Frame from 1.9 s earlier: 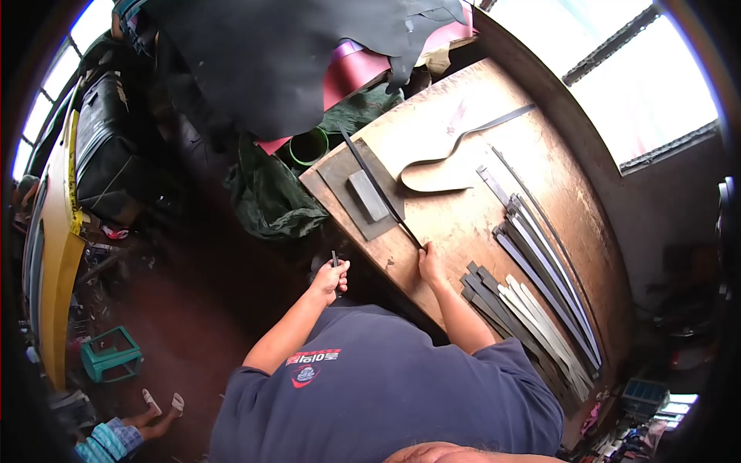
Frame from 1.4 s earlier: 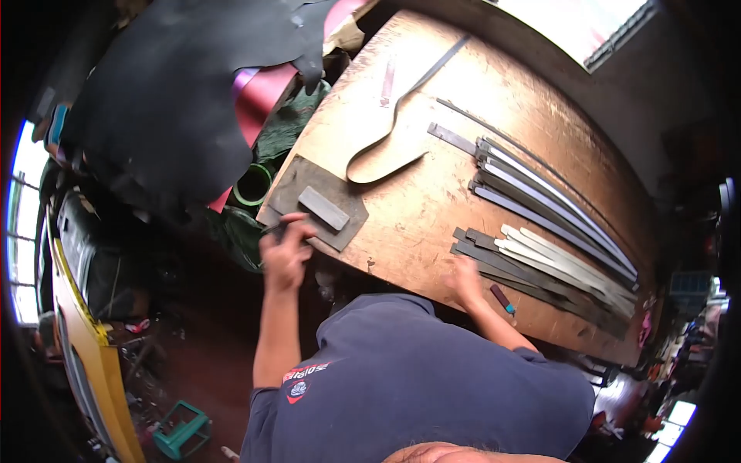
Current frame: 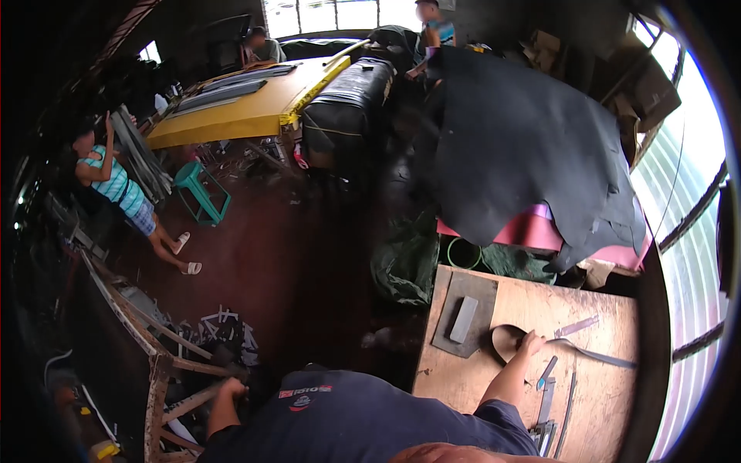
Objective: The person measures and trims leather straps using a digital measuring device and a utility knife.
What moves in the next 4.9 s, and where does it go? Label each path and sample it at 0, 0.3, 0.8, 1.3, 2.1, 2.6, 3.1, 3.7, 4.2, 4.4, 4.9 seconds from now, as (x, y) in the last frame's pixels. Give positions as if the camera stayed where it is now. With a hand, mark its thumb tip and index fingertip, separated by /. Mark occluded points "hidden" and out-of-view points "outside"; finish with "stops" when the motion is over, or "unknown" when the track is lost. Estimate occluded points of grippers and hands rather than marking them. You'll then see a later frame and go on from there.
wide black leather strap: (535, 340) (568, 293) (179, 193) (165, 237) (115, 228) (109, 205) (107, 186) (95, 186) (88, 191) (90, 180) (81, 186)
thin black leather strip: hidden hidden (180, 279) (158, 225) (115, 212) (101, 207) hidden hidden hidden hidden (75, 192)
left hand: (249, 389)/(241, 387) (242, 339)/(243, 344) (175, 264)/(179, 269) (159, 241)/(164, 244) (107, 216)/(108, 218) (101, 214)/(101, 215) (101, 186)/(101, 187) (87, 191)/(88, 192) (84, 187)/(85, 188) (87, 178)/(87, 179) (78, 186)/(79, 186)
right hand: (537, 329)/(541, 337) (575, 276)/(577, 269) (185, 222)/(173, 208) (161, 217)/(156, 219) (158, 108)/(158, 108) (126, 124)/(127, 122) (150, 220)/(152, 221) (108, 178)/(109, 178) (89, 187)/(90, 191) (89, 179)/(89, 180) (80, 183)/(81, 184)

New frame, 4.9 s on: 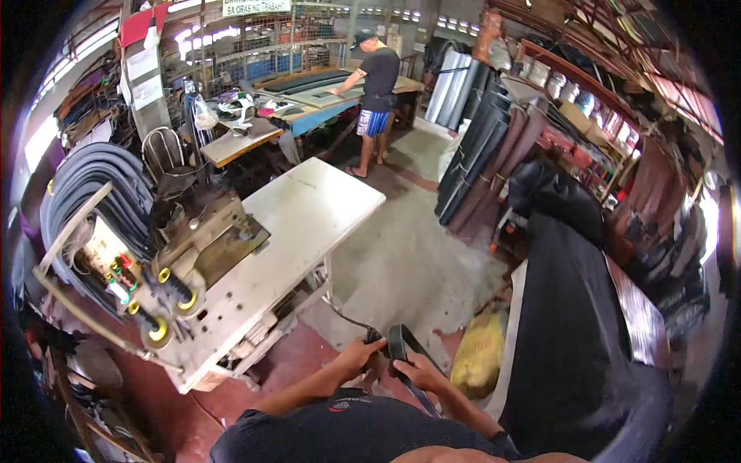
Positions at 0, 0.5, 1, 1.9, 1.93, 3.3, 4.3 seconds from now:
wide black leather strap: (398, 345) (475, 214) (425, 132) (320, 57) (316, 56) (280, 98) (280, 98)
thin black leather strip: (353, 321) (455, 212) (418, 132) (322, 67) (318, 67) (277, 111) (277, 111)
black and yellow staple gun: hidden hidden hidden hidden hidden (248, 93) (305, 84)
left hand: (386, 338)/(385, 348) (458, 203)/(455, 210) (392, 139)/(392, 143) (333, 81)/(327, 80) (330, 80)/(323, 80) (284, 108)/(282, 109) (287, 113)/(284, 113)
right hand: (397, 362)/(397, 365) (477, 215)/(472, 218) (425, 133)/(425, 134) (332, 52)/(330, 53) (327, 50)/(326, 52) (250, 96)/(252, 97) (304, 87)/(305, 88)

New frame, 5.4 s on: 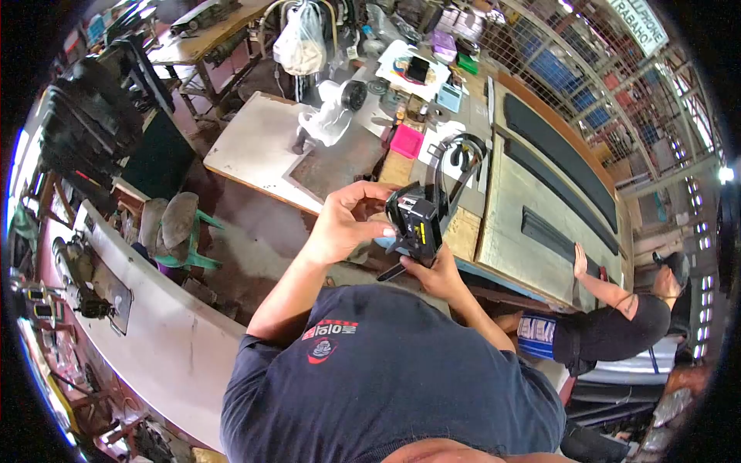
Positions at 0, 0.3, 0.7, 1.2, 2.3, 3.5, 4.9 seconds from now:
black and yellow staple gun: (415, 226) (411, 228) (429, 218) (431, 221) (431, 234) (492, 265) (454, 221)
small black leather loop: (383, 206) (378, 197) (395, 187) (396, 193) (404, 208) (399, 181) hidden
left hand: (391, 232)/(396, 195) (383, 218)/(387, 187) (410, 205)/(410, 172) (421, 210)/(426, 181) (433, 231)/(442, 197) (405, 188)/(404, 165) (412, 196)/(411, 193)
right hand: (402, 261)/(407, 234) (398, 261)/(405, 223) (410, 253)/(416, 211) (412, 246)/(414, 214) (421, 250)/(426, 214) (477, 271)/(471, 263) (443, 237)/(440, 218)

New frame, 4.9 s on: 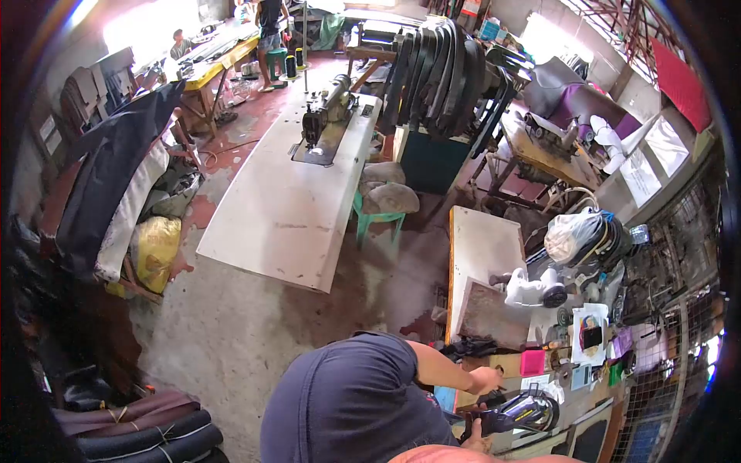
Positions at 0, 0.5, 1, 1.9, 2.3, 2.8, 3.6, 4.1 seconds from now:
black and yellow staple gun: (492, 421) (475, 377) (483, 368) (498, 349) (500, 344) (489, 345) (483, 372) (483, 382)
small black leather loop: (499, 372) (470, 351) (478, 335) (512, 311) (497, 309) (482, 310) (502, 337) (502, 348)
left hand: (491, 388)/(493, 386) (474, 351)/(480, 354) (482, 353)/(495, 339) (509, 319)/(521, 305) (494, 318)/(513, 304) (485, 322)/(498, 311) (504, 346)/(512, 337) (495, 359)/(513, 348)
right hand: (476, 418)/(489, 411) (453, 394)/(458, 393) (458, 379)/(463, 367) (471, 364)/(487, 348) (464, 357)/(482, 342) (456, 356)/(472, 342) (461, 372)/(477, 361) (464, 383)/(489, 364)

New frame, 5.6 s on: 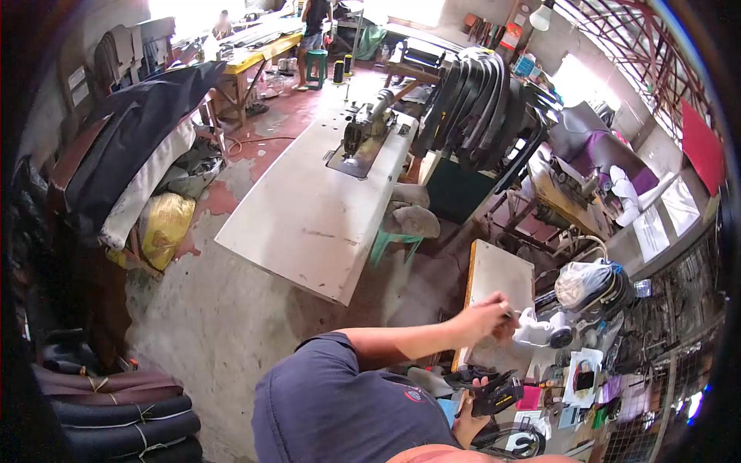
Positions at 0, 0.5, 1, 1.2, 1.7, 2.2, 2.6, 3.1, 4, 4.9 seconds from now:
black and yellow staple gun: (496, 396) (490, 420) (483, 428) (483, 424) (468, 426) (456, 462) outside (469, 461) (503, 429) (496, 437)
small black leather loop: (507, 315) (440, 388) (455, 362) (464, 346) (495, 275) (499, 370) (498, 399) stops
small black leather loop: hidden hidden hidden hidden hidden hidden hidden (489, 409) (533, 406) (532, 417)
left hand: (505, 312)/(511, 309) (432, 396)/(441, 394) (432, 401)/(439, 401) (437, 384)/(439, 386) (490, 291)/(496, 269) (490, 403)/(502, 400) (481, 413)/(488, 411) (489, 410)/(493, 407) (527, 416)/(540, 408) (526, 424)/(542, 420)
right hand: (468, 398)/(487, 384) (467, 422)/(476, 412) (458, 432)/(464, 427) (457, 429)/(464, 422) (454, 434)/(469, 422) outside/(443, 462) outside (454, 462)/(461, 460) (483, 431)/(493, 428) (478, 434)/(493, 428)

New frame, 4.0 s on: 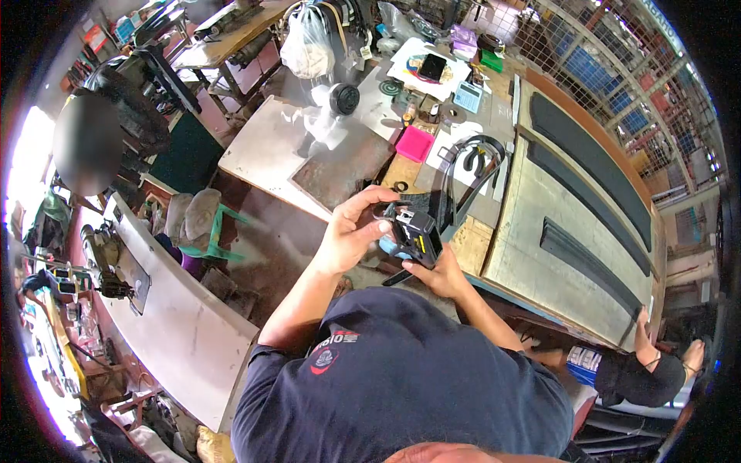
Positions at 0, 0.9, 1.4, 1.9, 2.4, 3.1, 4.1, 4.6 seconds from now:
black and yellow staple gun: (415, 234) (418, 252) (417, 256) (422, 260) (424, 264) (431, 270) (423, 259) (444, 255)
small black leather loop: (383, 211) (391, 231) (395, 236) (402, 241) (403, 248) (410, 259) (423, 245) (426, 199)
left hand: (392, 229)/(395, 197) (400, 242)/(406, 216) (400, 248)/(406, 224) (414, 253)/(413, 229) (413, 259)/(416, 234) (424, 271)/(428, 252) (433, 276)/(442, 230) (425, 207)/(439, 180)
right hand: (404, 265)/(408, 246) (401, 279)/(404, 252) (400, 283)/(402, 254) (404, 286)/(407, 252) (403, 289)/(405, 251) (409, 283)/(415, 252) (402, 274)/(408, 239) (426, 276)/(434, 255)

